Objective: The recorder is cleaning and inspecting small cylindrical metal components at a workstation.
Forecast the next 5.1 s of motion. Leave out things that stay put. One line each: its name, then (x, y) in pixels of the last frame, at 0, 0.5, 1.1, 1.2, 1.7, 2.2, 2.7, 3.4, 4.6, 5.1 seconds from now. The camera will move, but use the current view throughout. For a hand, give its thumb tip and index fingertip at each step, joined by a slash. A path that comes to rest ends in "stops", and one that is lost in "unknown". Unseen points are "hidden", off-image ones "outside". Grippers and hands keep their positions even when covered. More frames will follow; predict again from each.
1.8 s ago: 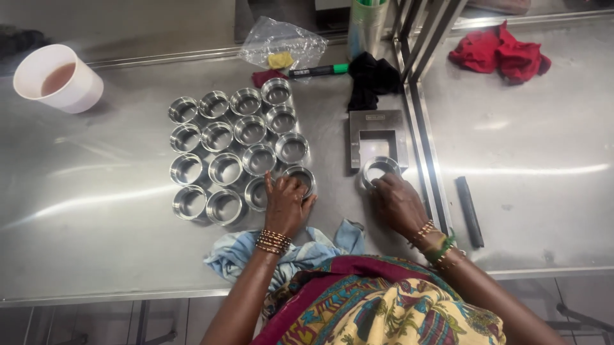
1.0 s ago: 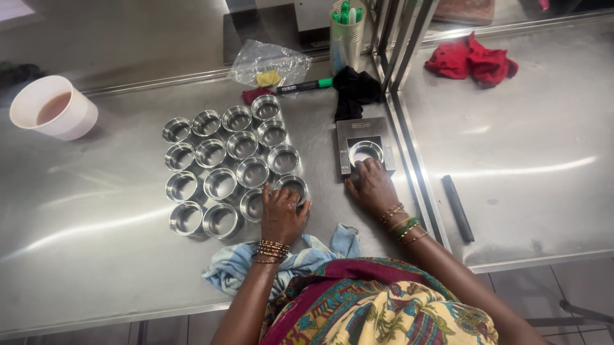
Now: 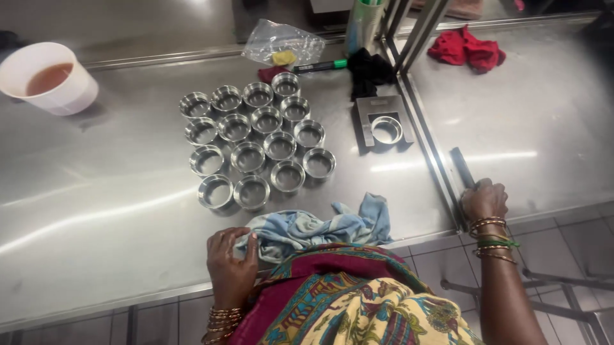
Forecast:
black marker: (466, 176) (296, 208) (278, 203) (310, 161) (323, 179) (265, 206) (300, 212) (249, 226) (394, 183) (281, 171)
left hand: (254, 237)/(249, 232) (289, 225)/(284, 196) (269, 245)/(275, 243) (235, 245)/(241, 245) (265, 200)/(261, 213) (265, 252)/(257, 257) (255, 251)/(245, 253) (254, 249)/(244, 252) (250, 253)/(241, 256) (255, 246)/(246, 248)
right hand: (469, 188)/(478, 188) (320, 203)/(314, 194) (292, 191)/(289, 204) (327, 148)/(318, 164) (336, 172)/(329, 174) (275, 214)/(266, 196) (310, 220)/(302, 204) (268, 234)/(252, 221) (392, 188)/(394, 175) (291, 175)/(286, 160)

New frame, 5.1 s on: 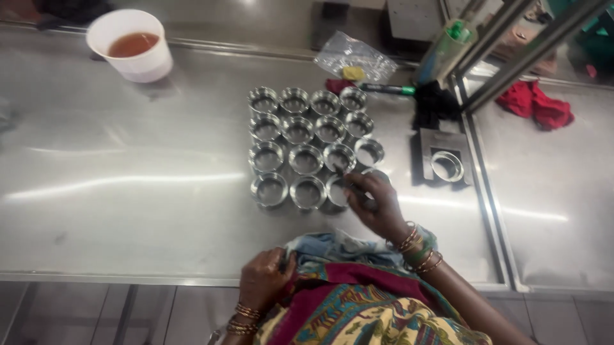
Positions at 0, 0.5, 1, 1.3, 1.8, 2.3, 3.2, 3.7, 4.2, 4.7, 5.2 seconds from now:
black marker: (356, 189) (321, 175) (310, 165) (297, 166) (291, 177) (325, 175) (371, 168) (305, 114) (274, 99) (321, 94) (349, 96)
left hand: (292, 254)/(281, 254) (291, 252)/(280, 257) (291, 253)/(281, 258) (292, 252)/(282, 257) (292, 253)/(282, 258) (291, 255)/(281, 260) (289, 254)/(277, 262) (288, 256)/(278, 264) (288, 256)/(276, 265) (287, 259)/(276, 269) (284, 254)/(273, 257)
right hand: (350, 193)/(348, 177) (318, 183)/(313, 165) (305, 176)/(302, 150) (294, 178)/(288, 151) (280, 179)/(276, 159) (316, 180)/(312, 160) (366, 174)/(364, 154) (295, 120)/(296, 93) (268, 106)/(265, 87) (315, 100)/(315, 81) (351, 98)/(351, 79)

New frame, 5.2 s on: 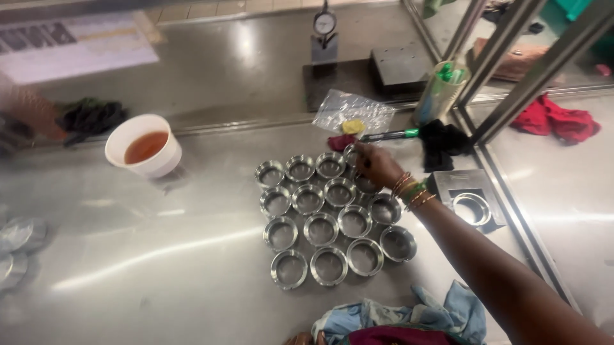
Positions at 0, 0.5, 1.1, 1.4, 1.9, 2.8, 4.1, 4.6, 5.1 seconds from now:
black marker: (356, 156) (370, 266) (370, 330) (369, 337) (384, 338) hidden (403, 195) stops
black marker with green ends: (390, 135) (390, 135) (390, 135) (390, 135) (390, 135) (390, 135) (386, 283) (325, 249) (318, 254)
left hand: (319, 323)/(308, 327) (282, 294)/(296, 287) (310, 320)/(344, 310) (334, 329)/(354, 316) (354, 317)/(363, 311) (339, 257)/(317, 233) (368, 303)/(363, 296) (241, 334)/outside (239, 335)/outside
right hand: (359, 158)/(355, 140) (379, 254)/(365, 254) (364, 325)/(357, 330) (354, 334)/(346, 327) (384, 344)/(365, 328) (392, 250)/(386, 252) (367, 299)/(356, 294) (317, 273)/(307, 252) (307, 272)/(299, 255)

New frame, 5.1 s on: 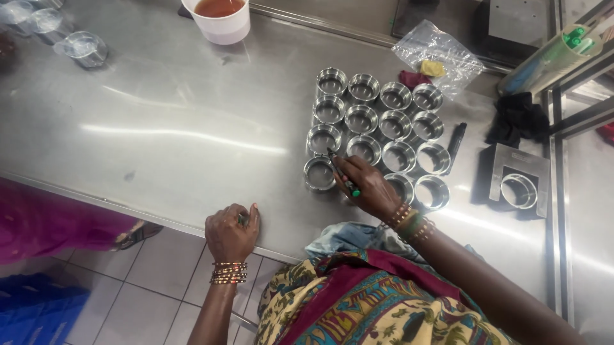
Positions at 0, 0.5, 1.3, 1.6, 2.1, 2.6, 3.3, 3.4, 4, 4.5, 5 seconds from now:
black marker with green ends: (343, 173) (479, 187) (540, 207) (540, 207) (444, 219) (417, 207) (386, 186) (375, 189) (404, 211) (455, 210) (460, 187)
right hand: (336, 177)/(334, 158) (474, 182)/(482, 166) (535, 202)/(546, 188) (535, 201)/(546, 188) (435, 212)/(436, 192) (408, 205)/(413, 183) (380, 190)/(383, 169) (370, 193)/(373, 169) (389, 212)/(387, 194) (444, 207)/(447, 189) (449, 186)/(456, 170)

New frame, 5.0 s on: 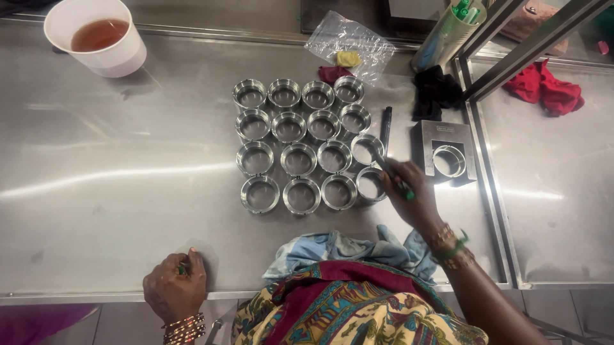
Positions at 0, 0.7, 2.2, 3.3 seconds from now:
black marker with green ends: (394, 176) (369, 129) (347, 132) (311, 130)
right hand: (383, 181)/(385, 164) (359, 131)/(361, 113) (341, 131)/(340, 124) (298, 129)/(300, 115)

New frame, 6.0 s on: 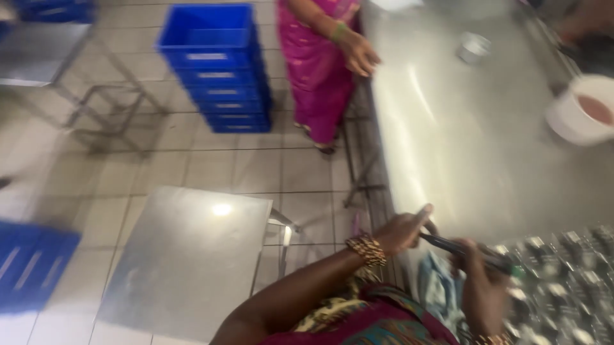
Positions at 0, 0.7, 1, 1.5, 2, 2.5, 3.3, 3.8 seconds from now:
black marker with green ends: (472, 254) (446, 256) (457, 209) (445, 196) (443, 238) (437, 262) outside outside
left hand: (426, 209)/(431, 240) (427, 215)/(408, 256) (430, 151)/(424, 199) (440, 137)/(419, 182) (446, 212)/(456, 222) (455, 268)/(472, 277) unknown
right hand: (472, 245)/(458, 246) (445, 235)/(432, 239) (461, 188)/(446, 190) (455, 175)/(441, 175) (455, 238)/(473, 231) (440, 272)/(441, 266) outside outside

